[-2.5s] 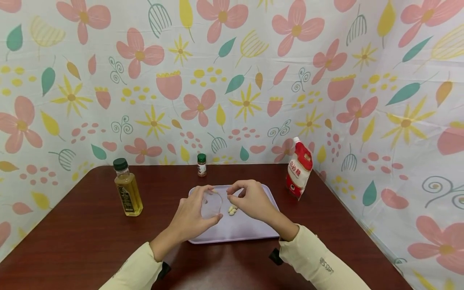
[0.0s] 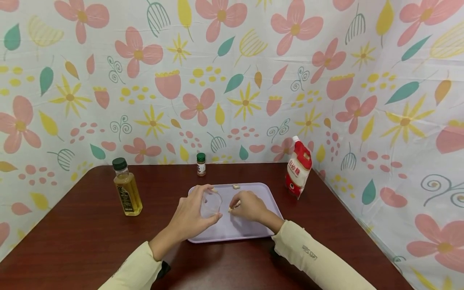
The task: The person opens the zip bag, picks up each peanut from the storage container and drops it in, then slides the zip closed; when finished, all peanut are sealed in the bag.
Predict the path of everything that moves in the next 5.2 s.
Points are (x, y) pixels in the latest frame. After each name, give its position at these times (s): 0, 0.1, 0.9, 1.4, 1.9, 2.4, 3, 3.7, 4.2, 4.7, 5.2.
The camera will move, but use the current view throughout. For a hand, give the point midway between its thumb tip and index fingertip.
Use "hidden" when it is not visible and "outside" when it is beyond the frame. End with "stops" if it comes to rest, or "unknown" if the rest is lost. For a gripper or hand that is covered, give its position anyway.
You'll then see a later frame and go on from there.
peanut: (231, 210) (231, 209) (230, 195) (222, 194) hidden hidden hidden hidden hidden hidden hidden
right hand: (238, 211) (237, 210) (236, 196) (229, 196) (222, 196) (229, 193) (233, 203) (237, 210) (236, 210) (236, 211) (235, 207)

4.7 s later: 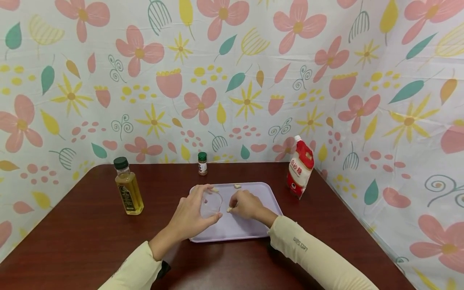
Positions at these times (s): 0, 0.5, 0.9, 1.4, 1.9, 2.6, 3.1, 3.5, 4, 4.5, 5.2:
peanut: (230, 209) (229, 205) (230, 199) (229, 192) (223, 193) hidden hidden hidden hidden hidden hidden
right hand: (237, 211) (236, 206) (238, 202) (236, 194) (230, 194) (229, 193) (241, 192) (249, 193) (254, 195) (256, 200) (255, 202)

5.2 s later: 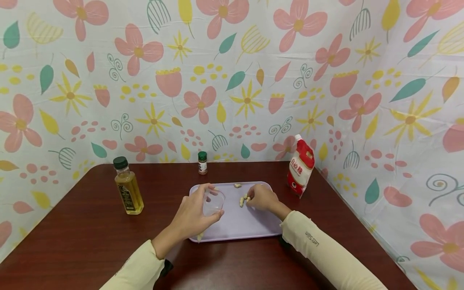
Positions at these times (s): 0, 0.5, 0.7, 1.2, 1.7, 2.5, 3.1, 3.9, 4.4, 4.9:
peanut: (248, 199) (245, 196) (244, 195) (240, 191) (235, 187) (225, 193) hidden hidden hidden hidden
right hand: (255, 202) (252, 198) (251, 196) (246, 192) (241, 189) (228, 193) (238, 186) (248, 200) (248, 205) (248, 206)

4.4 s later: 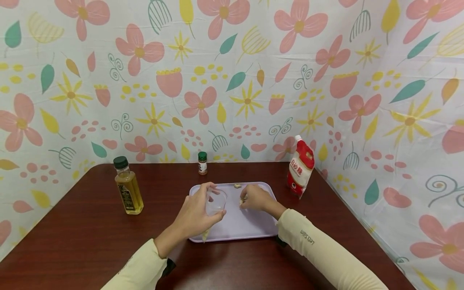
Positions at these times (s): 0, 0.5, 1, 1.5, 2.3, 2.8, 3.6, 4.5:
peanut: (241, 204) (240, 203) (240, 202) (237, 198) (229, 194) (223, 193) hidden hidden
right hand: (248, 205) (248, 206) (247, 204) (244, 199) (235, 196) (230, 196) (225, 195) (232, 186)

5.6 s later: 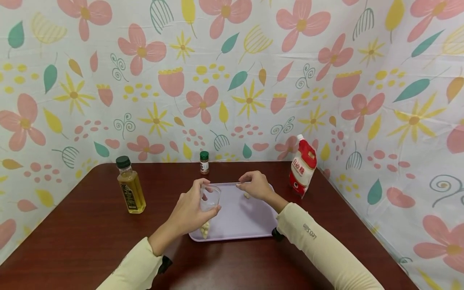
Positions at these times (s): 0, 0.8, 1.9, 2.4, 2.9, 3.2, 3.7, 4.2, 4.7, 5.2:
peanut: (246, 195) (246, 195) (246, 194) (243, 190) (238, 185) (229, 184) (220, 187) (214, 189) hidden hidden
right hand: (245, 184) (252, 194) (253, 196) (250, 191) (245, 187) (237, 188) (228, 191) (223, 193) (227, 188) (237, 178)

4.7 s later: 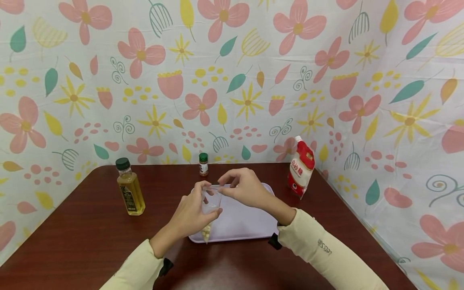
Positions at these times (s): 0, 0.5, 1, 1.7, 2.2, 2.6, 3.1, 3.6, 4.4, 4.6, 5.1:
peanut: (238, 186) (238, 186) (238, 186) (238, 186) (238, 186) (238, 187) (238, 189) (237, 186) (231, 184) (230, 184) (224, 180)
right hand: (226, 188) (235, 179) (241, 180) (243, 184) (245, 185) (245, 188) (245, 191) (243, 188) (237, 186) (235, 186) (229, 183)

